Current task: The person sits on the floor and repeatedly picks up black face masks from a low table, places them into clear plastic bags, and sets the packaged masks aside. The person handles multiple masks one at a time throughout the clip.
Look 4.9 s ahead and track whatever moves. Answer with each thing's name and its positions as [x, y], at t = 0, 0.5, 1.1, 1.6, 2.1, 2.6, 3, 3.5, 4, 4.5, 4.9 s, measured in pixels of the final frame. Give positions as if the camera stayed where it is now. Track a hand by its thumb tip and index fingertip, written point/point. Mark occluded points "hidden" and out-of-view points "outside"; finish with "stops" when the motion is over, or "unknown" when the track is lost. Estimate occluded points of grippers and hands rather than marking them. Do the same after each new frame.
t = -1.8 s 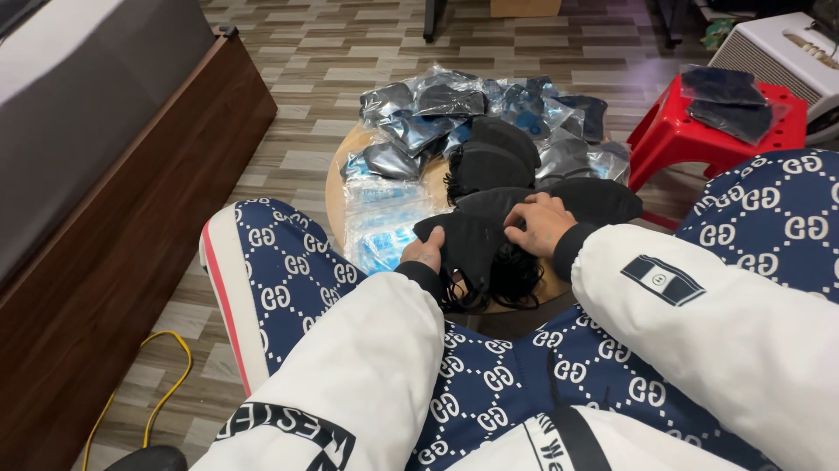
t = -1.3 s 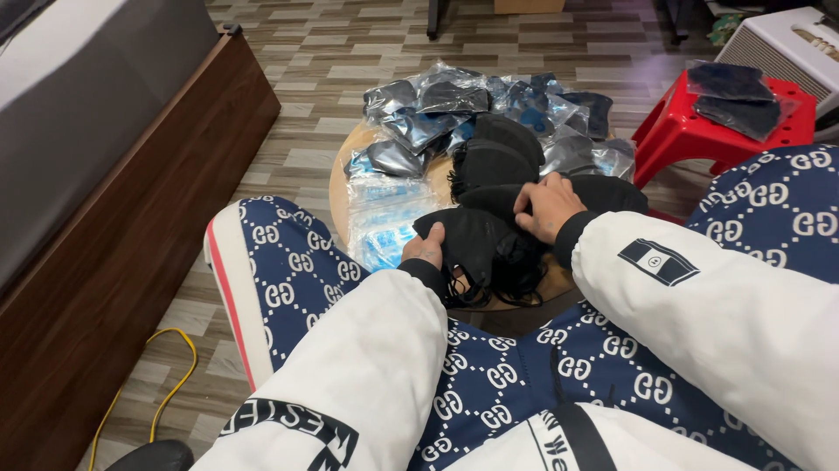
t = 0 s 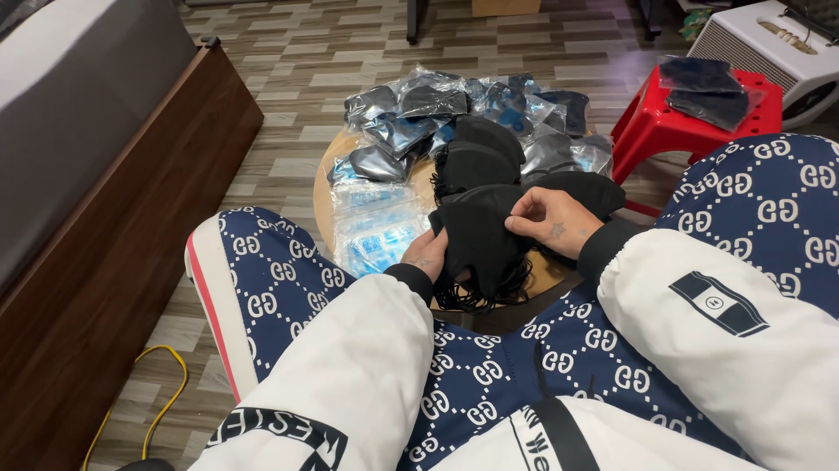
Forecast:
stack of black face masks: [472, 241] [480, 238] [480, 237] [440, 238] [442, 239] [440, 241] [436, 239] [444, 235] [471, 241] [478, 240] [477, 228]
black face mask: [480, 238] [482, 235] [480, 234] [440, 238] [442, 239] [440, 241] [436, 239] hidden hidden hidden hidden
black face mask: hidden hidden hidden [483, 208] [483, 208] [483, 208] [497, 232] [482, 242] [476, 239] [481, 237] [477, 228]
left hand: [457, 210]/[458, 224] [453, 202]/[459, 214] [447, 186]/[467, 196] [428, 221]/[414, 233] [429, 222]/[415, 232] [435, 222]/[418, 232] [426, 222]/[410, 233] [437, 216]/[422, 226] [473, 221]/[468, 228] [466, 203]/[457, 224] [430, 187]/[453, 179]
right hand: [505, 224]/[511, 218] [501, 217]/[497, 222] [501, 211]/[493, 224] [499, 224]/[497, 217] [492, 248]/[490, 223] [493, 241]/[491, 232] [507, 209]/[507, 194] [512, 219]/[503, 212] [498, 226]/[503, 221] [499, 221]/[503, 216] [499, 212]/[493, 222]

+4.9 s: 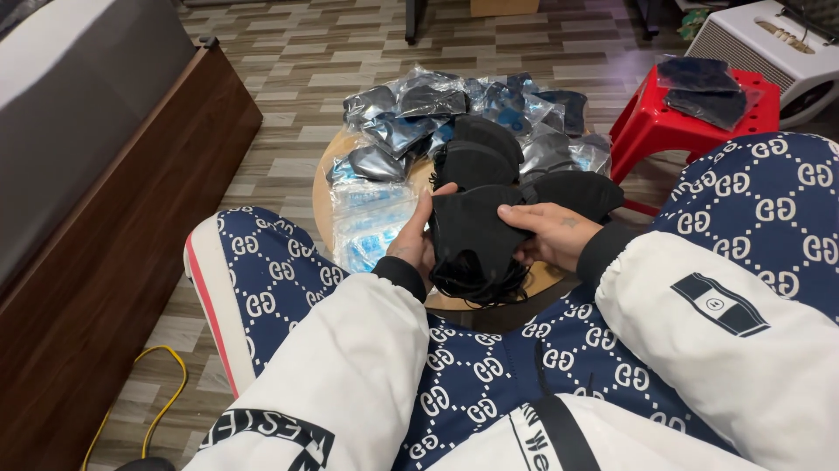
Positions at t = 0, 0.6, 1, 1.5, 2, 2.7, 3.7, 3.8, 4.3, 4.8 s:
stack of black face masks: [477, 229] [492, 231] [501, 208] [502, 208] [501, 208] [509, 198] [502, 227] [492, 245] [479, 254] [479, 231]
black face mask: [477, 229] [492, 231] [501, 208] [502, 208] [501, 208] [509, 198] hidden hidden hidden hidden
clear plastic bag: [372, 230] [372, 230] [372, 230] [372, 230] [388, 243] [420, 213] [475, 246] [479, 244] [476, 237] [482, 215]
left hand: [431, 188]/[453, 180] [462, 226]/[456, 220] [432, 222]/[420, 224] [425, 242]/[398, 238] [369, 250]/[359, 235] [407, 198]/[401, 191] [498, 240]/[483, 226] [500, 233]/[487, 220] [493, 208]/[486, 190] [459, 206]/[448, 199]
right hand: [499, 213]/[493, 223] [503, 199]/[506, 211] [508, 206]/[513, 201] [510, 205]/[515, 198] [513, 208]/[517, 202] [518, 200]/[522, 191] [515, 217]/[504, 203] [512, 226]/[498, 209] [503, 239]/[499, 239] [489, 218]/[495, 223]

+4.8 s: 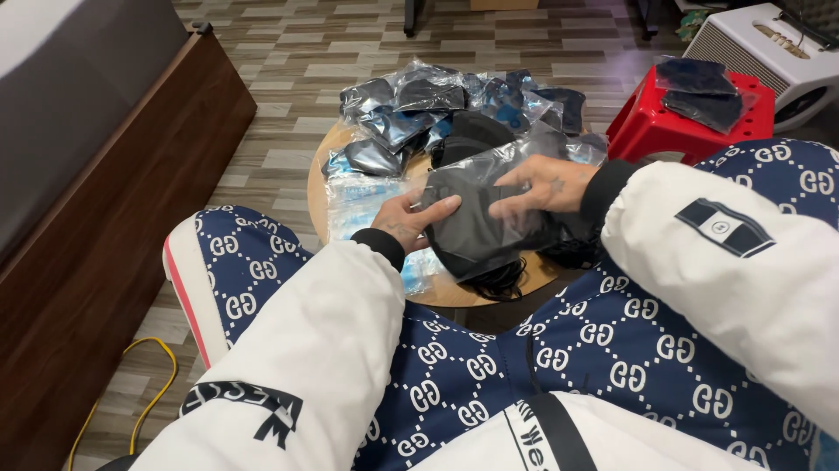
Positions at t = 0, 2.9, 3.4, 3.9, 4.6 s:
left hand: [458, 200]/[446, 193] [439, 202]/[441, 201] [435, 206]/[436, 205] [426, 220]/[429, 216] [431, 247]/[435, 245]

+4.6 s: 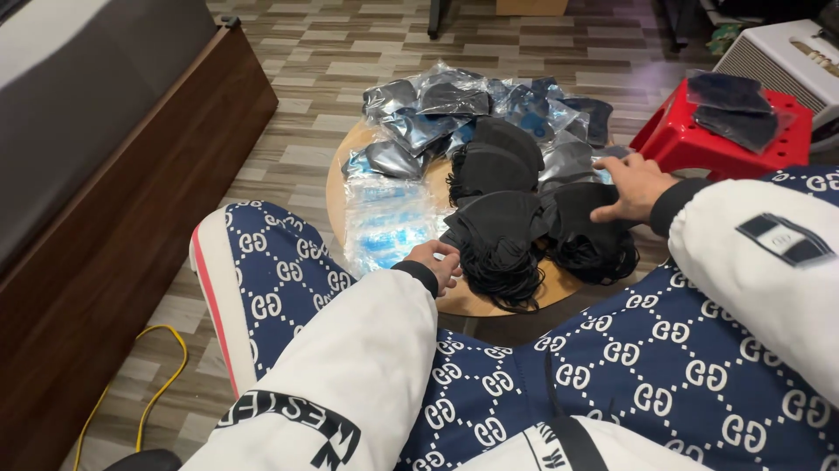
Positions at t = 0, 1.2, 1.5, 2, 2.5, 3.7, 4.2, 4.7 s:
stack of black face masks: [585, 212] [598, 196] [611, 180] [514, 251] [471, 244] [471, 254] [475, 249] [491, 255]
black face mask: hidden hidden hidden [597, 198] [597, 198] [598, 200] [613, 189] [496, 239]
left hand: [454, 258]/[457, 257] [462, 260]/[465, 257] [468, 247]/[468, 248] [515, 227]/[498, 230] [461, 228]/[443, 238] [461, 234]/[444, 242] [461, 230]/[444, 240] [486, 233]/[473, 234]
right hand: [589, 218]/[594, 167] [618, 178]/[615, 164] [635, 158]/[632, 148] [512, 227]/[504, 220] [612, 199]/[620, 176] [636, 200]/[638, 187] [658, 162]/[655, 162] [528, 223]/[530, 217]

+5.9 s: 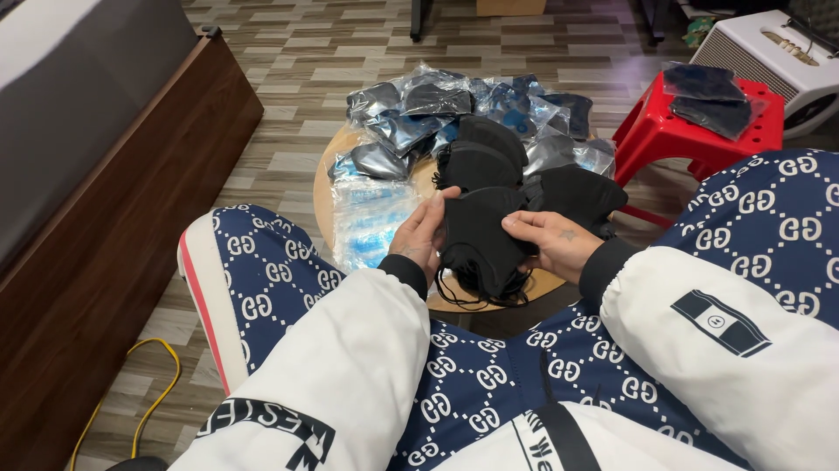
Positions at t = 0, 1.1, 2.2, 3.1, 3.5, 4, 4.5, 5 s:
stack of black face masks: [484, 235] [451, 239] [454, 236] [475, 241] [483, 232] [492, 227] [522, 195] [500, 213]
black face mask: [484, 235] [450, 239] [453, 236] hidden hidden hidden hidden hidden
black face mask: [579, 195] [579, 195] [568, 192] [480, 239] [482, 232] [492, 227] [522, 195] [499, 213]
left hand: [441, 195]/[451, 188] [442, 215]/[432, 232] [439, 217]/[435, 232] [457, 188]/[460, 225] [439, 191]/[454, 177] [469, 212]/[459, 211] [461, 237]/[460, 238] [484, 224]/[469, 218]
right hand: [506, 222]/[496, 229] [585, 201]/[600, 172] [586, 168]/[573, 163] [502, 216]/[507, 207] [505, 210]/[499, 217] [515, 200]/[510, 206] [554, 178]/[550, 181] [526, 192]/[524, 193]

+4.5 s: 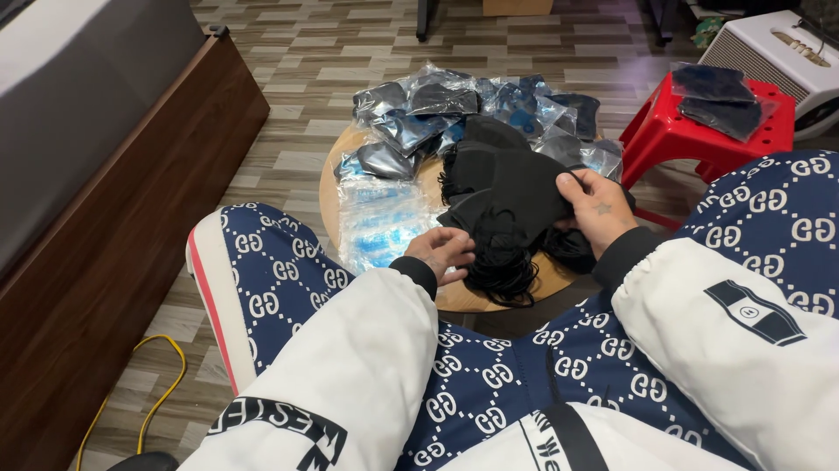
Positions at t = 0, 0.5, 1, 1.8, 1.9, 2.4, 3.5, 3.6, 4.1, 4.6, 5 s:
stack of black face masks: [527, 194] [504, 211] [516, 207] [456, 229] [456, 231] [462, 231] [466, 234] [471, 238] [487, 239] stops
black face mask: [527, 194] [504, 211] [516, 207] [457, 229] [456, 231] [462, 231] hidden hidden hidden hidden hidden
black face mask: [581, 199] [581, 199] [581, 199] [581, 199] [581, 199] [581, 199] [473, 233] [476, 237] [486, 242] stops
left hand: [465, 236]/[464, 237] [488, 223]/[473, 217] [492, 240]/[469, 219] [452, 217]/[445, 229] [454, 217]/[447, 229] [458, 220]/[452, 229] [460, 220]/[460, 228] [471, 221]/[470, 232] [477, 202]/[474, 234] [446, 191]/[460, 191] [443, 190]/[460, 182]
right hand: [559, 177]/[554, 181] [530, 191]/[528, 192] [545, 175]/[544, 177] [580, 191]/[586, 178] [588, 194]/[600, 174] [603, 203]/[622, 170] [503, 217]/[499, 207] [506, 219]/[508, 209] [514, 220]/[519, 211] [515, 211]/[507, 213] [510, 212]/[500, 219]

